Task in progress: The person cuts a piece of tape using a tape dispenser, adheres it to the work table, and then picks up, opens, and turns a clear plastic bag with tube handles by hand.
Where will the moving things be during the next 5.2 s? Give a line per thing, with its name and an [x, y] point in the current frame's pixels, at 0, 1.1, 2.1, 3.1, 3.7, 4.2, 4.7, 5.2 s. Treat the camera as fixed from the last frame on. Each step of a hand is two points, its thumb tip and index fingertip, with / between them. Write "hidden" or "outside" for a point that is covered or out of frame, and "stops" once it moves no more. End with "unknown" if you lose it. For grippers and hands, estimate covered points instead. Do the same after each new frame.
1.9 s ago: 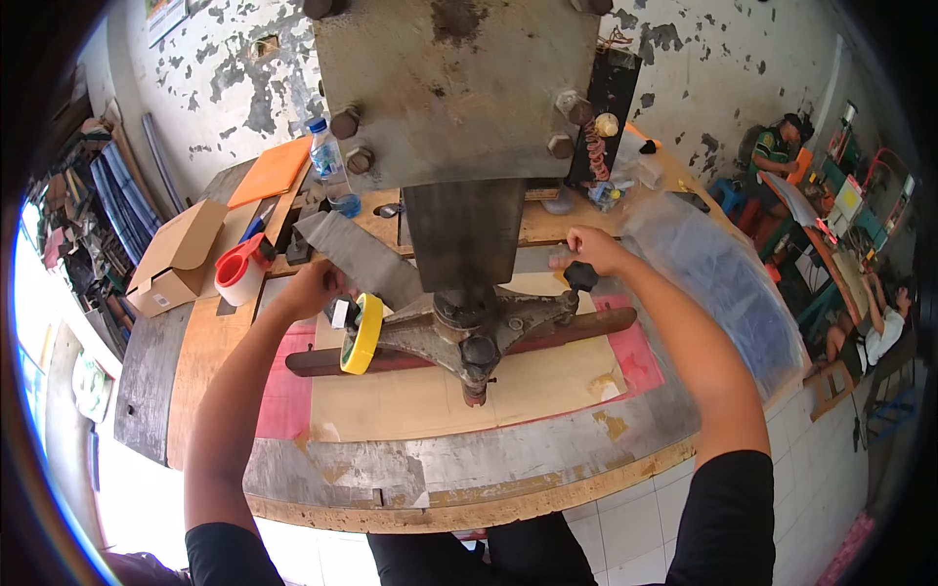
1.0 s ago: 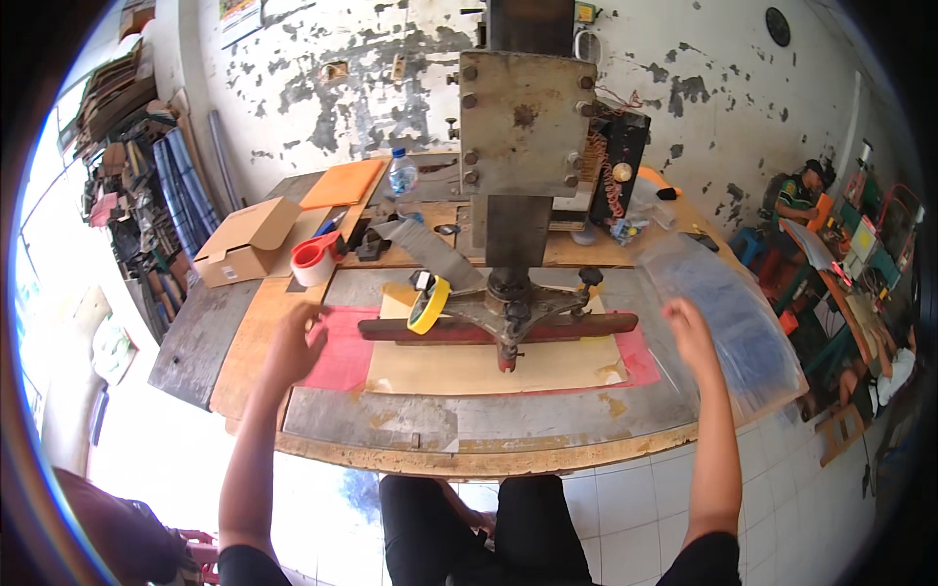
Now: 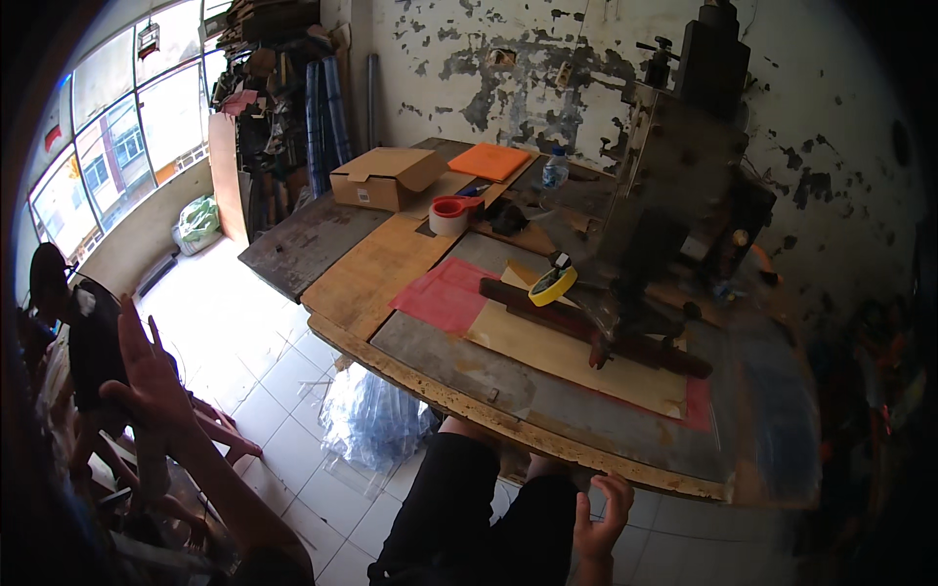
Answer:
red tape dispenser: [454, 214] [438, 210] [489, 500] [496, 501] [528, 499] [531, 504] [661, 459] [638, 464]
left hand: [103, 390]/[118, 312] [428, 239]/[424, 227] [456, 450]/[480, 444] [474, 453]/[475, 450] [464, 420]/[457, 416] [459, 413]/[451, 407] [493, 432]/[491, 421] [489, 331]/[482, 325]
right hand: [582, 496]/[595, 484] [574, 493]/[578, 477] [475, 542]/[498, 501] [480, 541]/[511, 497] [512, 528]/[539, 498] [520, 528]/[544, 501] [648, 467]/[649, 463] [625, 472]/[632, 465]

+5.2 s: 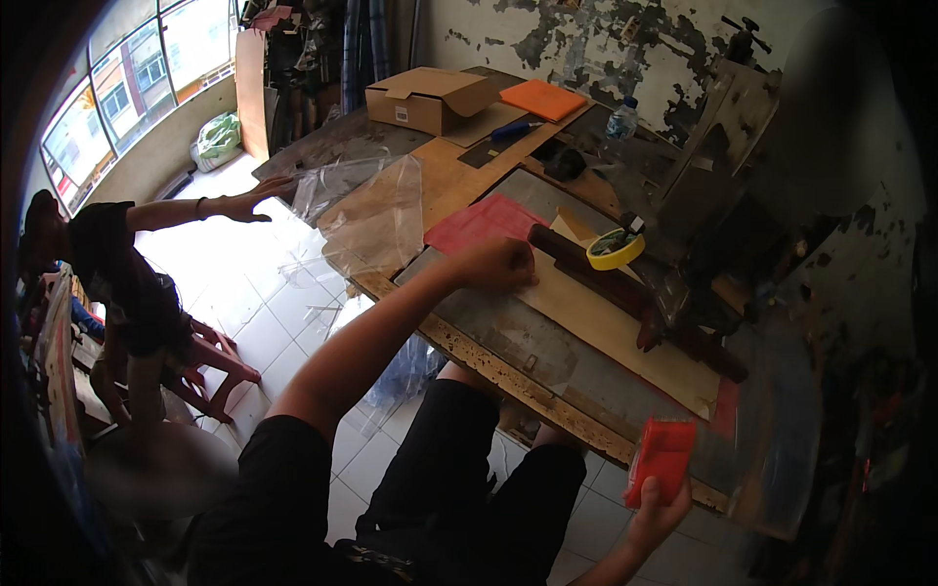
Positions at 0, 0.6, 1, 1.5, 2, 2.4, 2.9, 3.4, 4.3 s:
red tape dispenser: [661, 461] [690, 435] [696, 433] [689, 436] stops
piece of clear tape: hidden hidden hidden [504, 328] [520, 315] [513, 321] [511, 319] hidden hidden
left hand: [529, 284]/[521, 275] [536, 288]/[528, 268] [544, 264]/[536, 254] [517, 308]/[515, 295] [533, 299]/[527, 283] [527, 304]/[523, 281] [515, 277]/[516, 251] [525, 353]/[549, 314] [502, 357]/[507, 310]
right hand: [657, 475]/[659, 465] [671, 457]/[703, 438] [629, 422]/[673, 388] [534, 339]/[559, 294] [551, 348]/[563, 292] [537, 362]/[530, 314] [538, 373]/[528, 329] [567, 334]/[557, 304] [519, 367]/[527, 329]

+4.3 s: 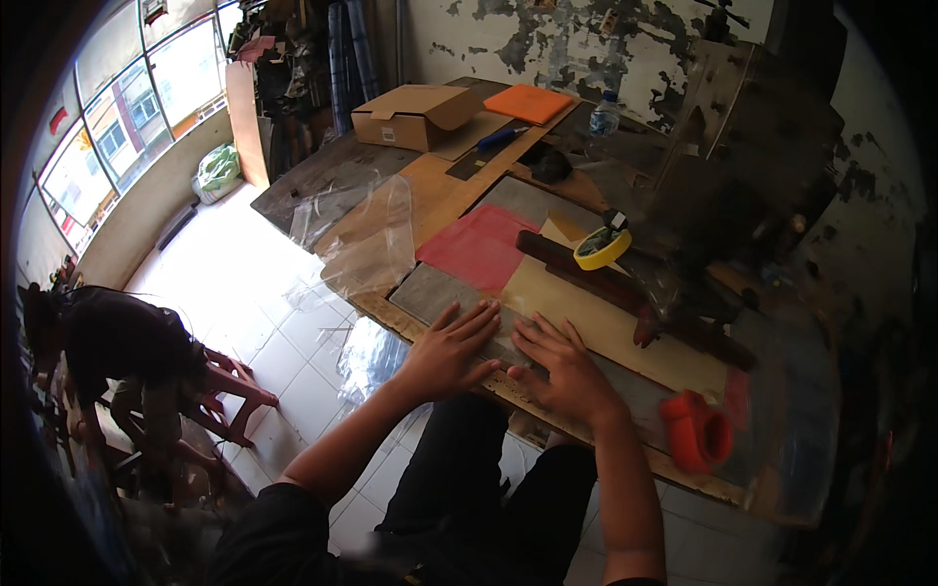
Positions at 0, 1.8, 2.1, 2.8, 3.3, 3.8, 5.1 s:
red tape dispenser: [695, 431] [676, 489] [776, 472] [772, 475] [772, 475] [772, 475] [765, 466]
piece of clear tape: hidden [658, 451] [668, 464] [685, 487] [748, 417] [715, 396] hidden
left hand: [495, 364]/[496, 318] [634, 459]/[636, 453] [638, 554]/[645, 552] [678, 476]/[704, 450] [684, 421]/[709, 383] [688, 423]/[718, 365] [693, 445]/[717, 403]
right hand: [510, 373]/[517, 335] [651, 528]/[674, 525] [763, 479]/[768, 489] [668, 496]/[679, 490] [744, 426]/[738, 433] [714, 402]/[717, 421] [745, 478]/[771, 469]

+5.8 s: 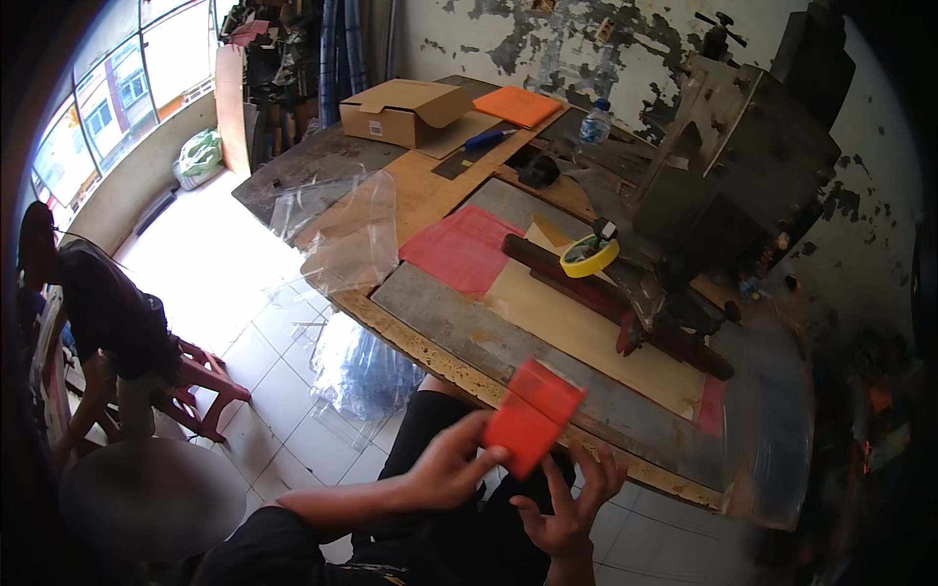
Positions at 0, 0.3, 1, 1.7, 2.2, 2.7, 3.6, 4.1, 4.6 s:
red tape dispenser: [532, 418] [298, 209] [265, 180] stops
clear plastic bag with tube handles: [340, 231] [340, 231] [340, 231] [300, 127] [607, 389] [582, 419] [565, 446] [571, 431] [571, 436]
left hand: [500, 450]/[510, 423] [290, 241]/[285, 220] [274, 190]/[258, 180] [240, 209]/[267, 177] [523, 399]/[546, 333] [553, 389]/[558, 331] [540, 367]/[536, 352] [533, 366]/[525, 356] [535, 388]/[532, 371]
right hand: [521, 498]/[554, 465] [542, 461]/[563, 433] [498, 488]/[505, 468] [499, 470]/[512, 418] [677, 456]/[716, 395] [663, 457]/[702, 420] [686, 450]/[685, 433] [668, 455]/[684, 440] [670, 458]/[672, 448]

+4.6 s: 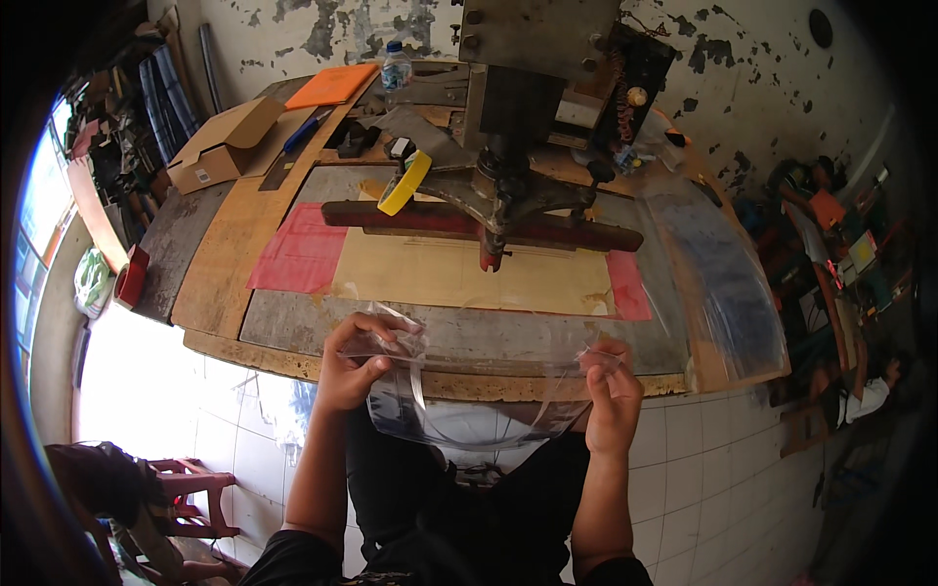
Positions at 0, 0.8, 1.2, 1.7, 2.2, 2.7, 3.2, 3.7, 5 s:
clear plastic bag with tube handles: [481, 384] [482, 376] [497, 374] [501, 375] [508, 366] [509, 385] [503, 377] [505, 374] [490, 372]
left hand: [391, 361]/[389, 343] [403, 326]/[391, 285] [412, 336]/[419, 329] [422, 353]/[423, 322] [402, 361]/[417, 303] [434, 368]/[425, 361] [418, 369]/[423, 352] [426, 353]/[422, 328] [404, 330]/[415, 332]
right hand: [588, 368]/[586, 355] [585, 351]/[593, 331] [600, 345]/[606, 327] [605, 341]/[611, 324] [610, 339]/[614, 320] [611, 345]/[615, 327] [605, 341]/[610, 327] [602, 345]/[610, 327] [590, 349]/[597, 330]

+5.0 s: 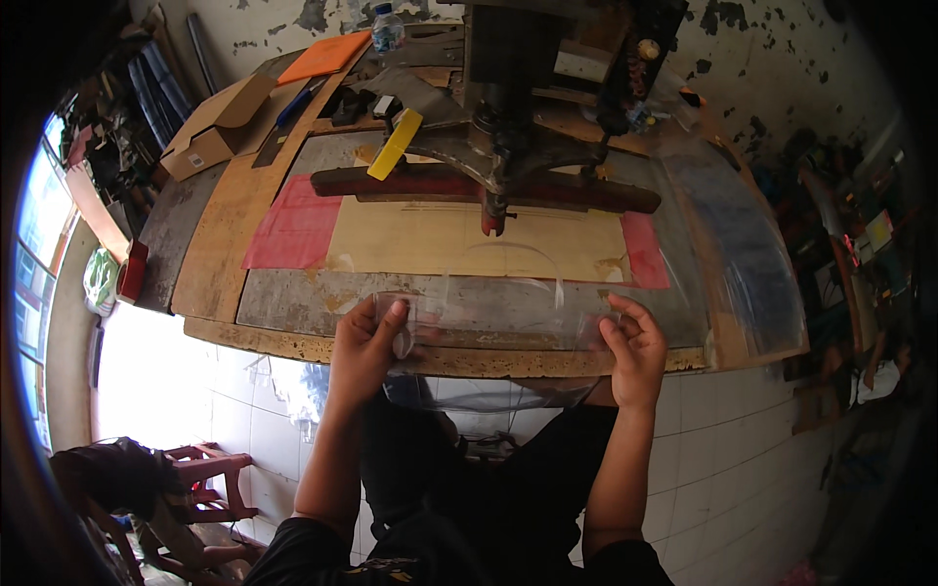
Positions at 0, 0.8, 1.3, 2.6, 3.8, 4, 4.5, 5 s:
clear plastic bag with tube handles: [498, 343] [483, 356] [493, 343] stops
left hand: [400, 304]/[414, 304] [403, 284]/[403, 285] [407, 291]/[405, 292] [416, 304]/[403, 272] [418, 303]/[405, 277] [418, 304]/[406, 278] [421, 304]/[406, 280] [424, 308]/[406, 290]

